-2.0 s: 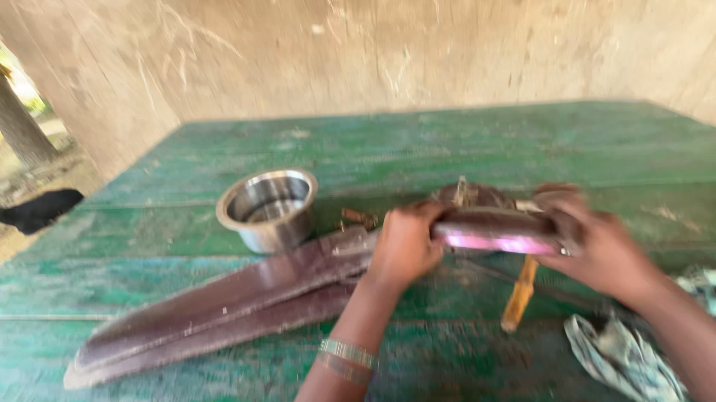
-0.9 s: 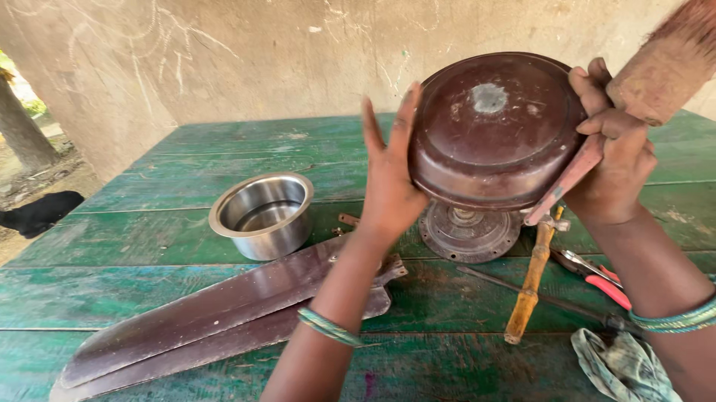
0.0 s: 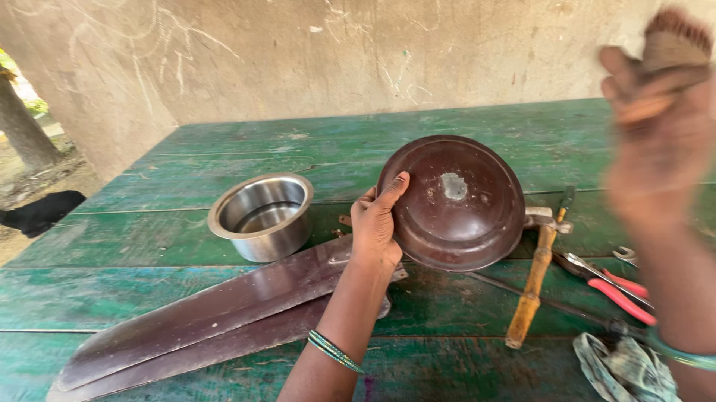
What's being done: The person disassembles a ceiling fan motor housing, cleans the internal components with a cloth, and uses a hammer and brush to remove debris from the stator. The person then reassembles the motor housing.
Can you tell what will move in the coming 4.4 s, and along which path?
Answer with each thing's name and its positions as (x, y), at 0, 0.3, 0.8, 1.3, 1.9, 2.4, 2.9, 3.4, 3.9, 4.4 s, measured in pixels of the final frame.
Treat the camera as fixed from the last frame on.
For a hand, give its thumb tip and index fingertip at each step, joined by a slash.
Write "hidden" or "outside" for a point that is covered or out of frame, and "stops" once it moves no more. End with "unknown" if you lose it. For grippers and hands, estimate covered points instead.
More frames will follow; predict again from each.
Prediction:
round maroon fan motor cover with pink inner ring: (452, 203) (453, 197) (452, 200) (443, 203) (430, 223) (421, 225) (418, 226) (415, 226) (408, 224) (421, 213)
wooden-handled hammer: (535, 274) (535, 274) (535, 274) (535, 274) (535, 274) (550, 285) (430, 334) (431, 336) (429, 350) (472, 329)
worn paintbrush: (666, 69) (595, 64) (495, 106) hidden hidden (615, 251) stops
left hand: (401, 174)/(403, 176) (401, 176)/(403, 174) (408, 177)/(407, 175) (387, 189)/(396, 190) (365, 216)/(387, 212) (386, 215)/(389, 214) (357, 218)/(379, 215) (352, 226)/(371, 215) (352, 230)/(369, 216) (361, 230)/(377, 213)
right hand: (647, 107)/(644, 89) (567, 105)/(551, 102) (468, 161)/(451, 164) (561, 185)/(545, 152) (559, 242)/(582, 241) (542, 256)/(553, 254) (479, 259)/(474, 201) (477, 263)/(474, 200) (486, 266)/(485, 206) (499, 249)/(502, 186)

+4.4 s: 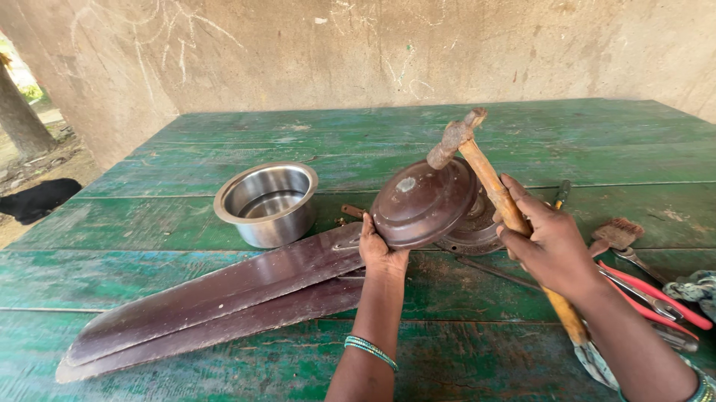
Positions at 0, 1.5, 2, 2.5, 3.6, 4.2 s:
round maroon fan motor cover with pink inner ring: (423, 203) (417, 208) (424, 229) (443, 196) (430, 232) (425, 233)
wooden-handled hammer: (516, 221) (523, 222) (515, 231) (526, 218) (525, 226) (512, 247)
left hand: (364, 218)/(380, 202) (364, 196)/(380, 192) (428, 210)/(415, 200) (442, 177)/(428, 167) (433, 217)/(427, 187) (427, 227)/(419, 184)
right hand: (499, 234)/(504, 174) (510, 233)/(521, 173) (498, 241)/(500, 186) (507, 234)/(513, 176) (501, 241)/(509, 181) (489, 258)/(486, 200)

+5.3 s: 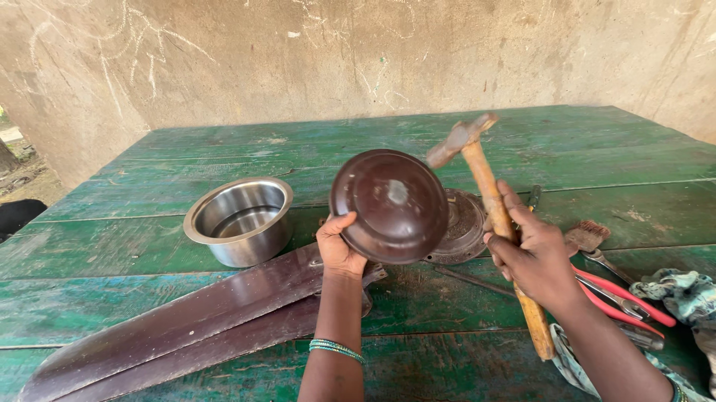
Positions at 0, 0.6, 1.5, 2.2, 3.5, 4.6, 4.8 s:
round maroon fan motor cover with pink inner ring: (389, 207) (392, 211) (395, 212) (431, 209) (447, 245) (441, 238) (441, 247)
wooden-handled hammer: (505, 231) (515, 233) (569, 219) (563, 241) stops
left hand: (351, 213)/(353, 192) (357, 217)/(358, 195) (355, 212)/(362, 196) (446, 248)/(443, 207) (375, 223)/(408, 210) (384, 235)/(417, 217) (387, 238)/(417, 223)
right hand: (489, 239)/(502, 181) (498, 233)/(506, 178) (562, 228)/(565, 213) (512, 185)/(485, 197) (480, 276)/(488, 230) (493, 236)/(483, 251) (558, 334)/(550, 300)

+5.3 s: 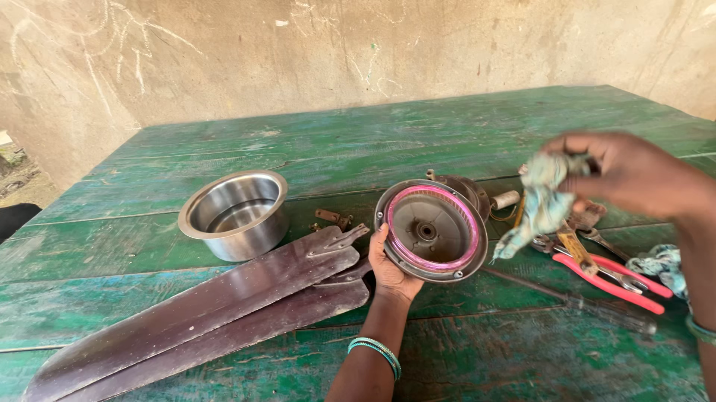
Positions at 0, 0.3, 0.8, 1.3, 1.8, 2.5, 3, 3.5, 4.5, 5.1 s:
round maroon fan motor cover with pink inner ring: (431, 230) (422, 229) (427, 222) (440, 235) (443, 236) (432, 223) (413, 234) (420, 232) (432, 195) (448, 187)
blue-green checked rag: (541, 201) (430, 228) (408, 201) (425, 245) (427, 236) (432, 240) (432, 241) (445, 212) (448, 198) hidden
left hand: (381, 223)/(407, 208) (384, 226)/(405, 212) (396, 242)/(407, 224) (389, 241)/(407, 221) (399, 244)/(407, 205) (405, 241)/(400, 190) (376, 231)/(374, 191) (402, 222)/(396, 178) (413, 197)/(425, 149) (422, 202)/(450, 162)
right hand: (550, 191)/(528, 165) (456, 217)/(455, 194) (418, 204)/(415, 190) (453, 253)/(432, 262) (440, 224)/(432, 214) (447, 204)/(446, 195) (432, 255)/(417, 219) (434, 215)/(438, 206) (448, 204)/(433, 193) (440, 218)/(427, 205)

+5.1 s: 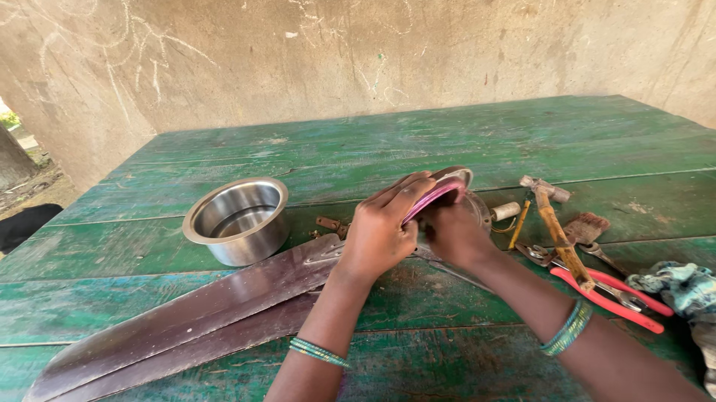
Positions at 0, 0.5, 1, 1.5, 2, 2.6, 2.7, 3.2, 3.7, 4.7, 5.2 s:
round maroon fan motor cover with pink inner ring: (428, 201) (426, 211) (399, 219) (401, 221) (402, 218) (403, 221) (403, 219) (398, 218) (402, 217) (394, 218) (392, 217)
blue-green checked rag: hidden hidden (402, 233) (393, 241) (377, 236) (394, 234) (400, 239) (393, 217) (368, 229) (388, 238) (391, 232)
left hand: (405, 215)/(429, 178) (408, 226)/(435, 193) (386, 207)/(415, 175) (393, 213)/(409, 188) (406, 214)/(411, 182) (405, 170)/(392, 193) (405, 169)/(388, 195) (406, 170)/(381, 198) (414, 191)/(409, 188) (410, 189)/(406, 186) (409, 189)/(402, 186)
right hand: (431, 231)/(418, 217) (431, 235)/(424, 214) (417, 237)/(411, 228) (402, 243)/(392, 231) (378, 241)/(373, 228) (402, 244)/(397, 222) (411, 248)/(402, 222) (404, 231)/(402, 205) (375, 231)/(365, 222) (397, 240)/(388, 233) (401, 240)/(402, 241)

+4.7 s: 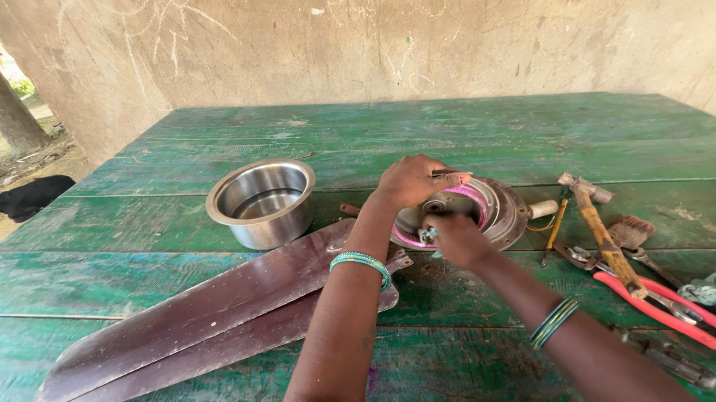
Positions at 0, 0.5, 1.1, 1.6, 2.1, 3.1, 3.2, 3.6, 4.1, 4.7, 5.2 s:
blue-green checked rag: (428, 234) (430, 228) (409, 226) (416, 217) (432, 224) (430, 209) (436, 204) (461, 199) (465, 223) (454, 202) (459, 221)
right hand: (439, 237)/(429, 229) (441, 237)/(442, 238) (407, 218)/(410, 216) (430, 198)/(425, 198) (445, 212)/(442, 210) (452, 222)/(450, 206) (459, 219)/(458, 206) (462, 230)/(464, 230) (442, 243)/(450, 240) (443, 218)/(441, 202) (448, 253)/(448, 250)

